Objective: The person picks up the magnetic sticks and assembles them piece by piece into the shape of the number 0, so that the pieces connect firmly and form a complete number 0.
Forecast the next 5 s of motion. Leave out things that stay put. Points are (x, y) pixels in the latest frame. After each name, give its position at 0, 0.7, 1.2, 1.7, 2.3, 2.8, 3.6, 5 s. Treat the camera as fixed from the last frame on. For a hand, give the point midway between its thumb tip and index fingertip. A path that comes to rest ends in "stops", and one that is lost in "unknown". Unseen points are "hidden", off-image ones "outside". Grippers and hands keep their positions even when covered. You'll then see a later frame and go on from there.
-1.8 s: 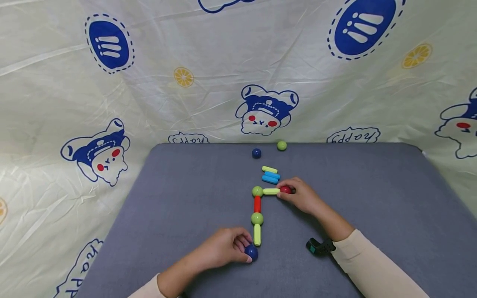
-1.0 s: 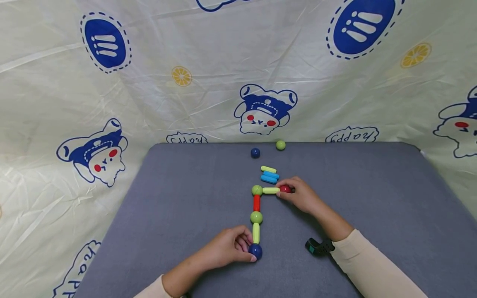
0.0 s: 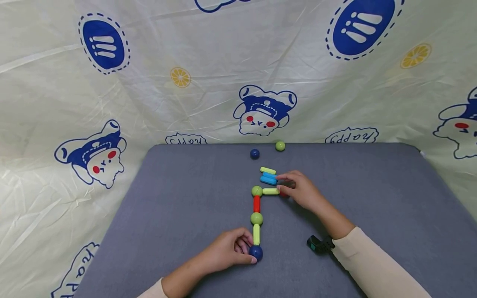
dark blue magnetic ball: (256, 253) (256, 253) (256, 252) (255, 248) (256, 244) stops
blue magnetic stick: (268, 180) (268, 180) (269, 178) (276, 186) (275, 224) (273, 239) (274, 245) (274, 245)
right hand: (284, 182) (278, 181) (279, 179) (286, 188) (285, 223) (281, 238) (283, 243) (300, 191)

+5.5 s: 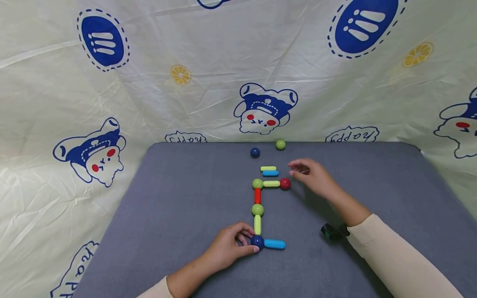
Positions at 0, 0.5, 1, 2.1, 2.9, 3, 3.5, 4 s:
green magnetic ball: (280, 145) (280, 145) (280, 145) (286, 154) (296, 173) (298, 176) (300, 203) (297, 232)
right hand: (297, 169) (294, 153) (289, 145) (291, 152) (300, 171) (302, 175) (306, 201) (303, 229)

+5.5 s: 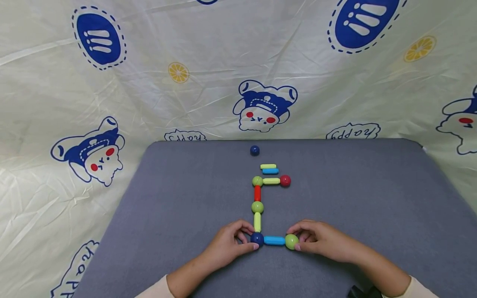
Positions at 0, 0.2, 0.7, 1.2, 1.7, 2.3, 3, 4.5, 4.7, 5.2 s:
blue magnetic stick: (271, 171) (271, 171) (271, 171) (271, 171) (271, 171) (271, 171) (271, 171) (289, 202) (290, 211) (291, 223)
right hand: (297, 239) (298, 239) (296, 217) (291, 185) (284, 171) (279, 169) (279, 171) (295, 198) (296, 207) (296, 219)

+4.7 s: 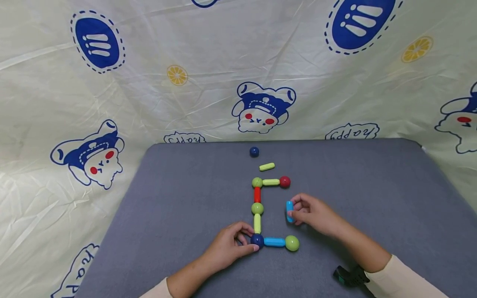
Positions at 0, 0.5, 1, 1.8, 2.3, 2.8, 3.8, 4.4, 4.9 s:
blue magnetic stick: (290, 212) (291, 224) stops
left hand: (265, 238) (264, 238) (265, 238) (264, 236) (248, 195) (249, 163) (263, 150) (263, 151) (270, 157)
right hand: (295, 207) (295, 220) stops

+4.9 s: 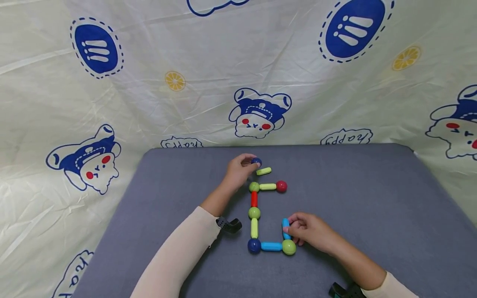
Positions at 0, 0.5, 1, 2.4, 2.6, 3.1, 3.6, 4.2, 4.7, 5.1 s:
dark blue magnetic ball: (256, 163) (274, 185) (282, 203) (285, 213) stops
left hand: (266, 161) (284, 182) (291, 200) (294, 211) (293, 209) (275, 199) (264, 211) stops
right hand: (291, 225) (291, 224) (291, 224) (292, 226) (292, 226) (291, 225) (291, 225) (295, 219) (291, 189) (278, 173)

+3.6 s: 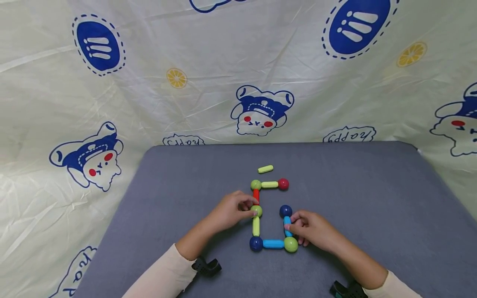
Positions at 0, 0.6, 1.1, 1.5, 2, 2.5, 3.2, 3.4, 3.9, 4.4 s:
light green magnetic stick: (265, 169) (265, 169) (265, 169) (265, 169) (265, 170) (271, 170) (275, 167) (277, 174) (280, 190) (280, 194)
right hand: (293, 223) (297, 217) (293, 188) (280, 171) (272, 167) (276, 169) (282, 165) (284, 171) (286, 186) (286, 190)

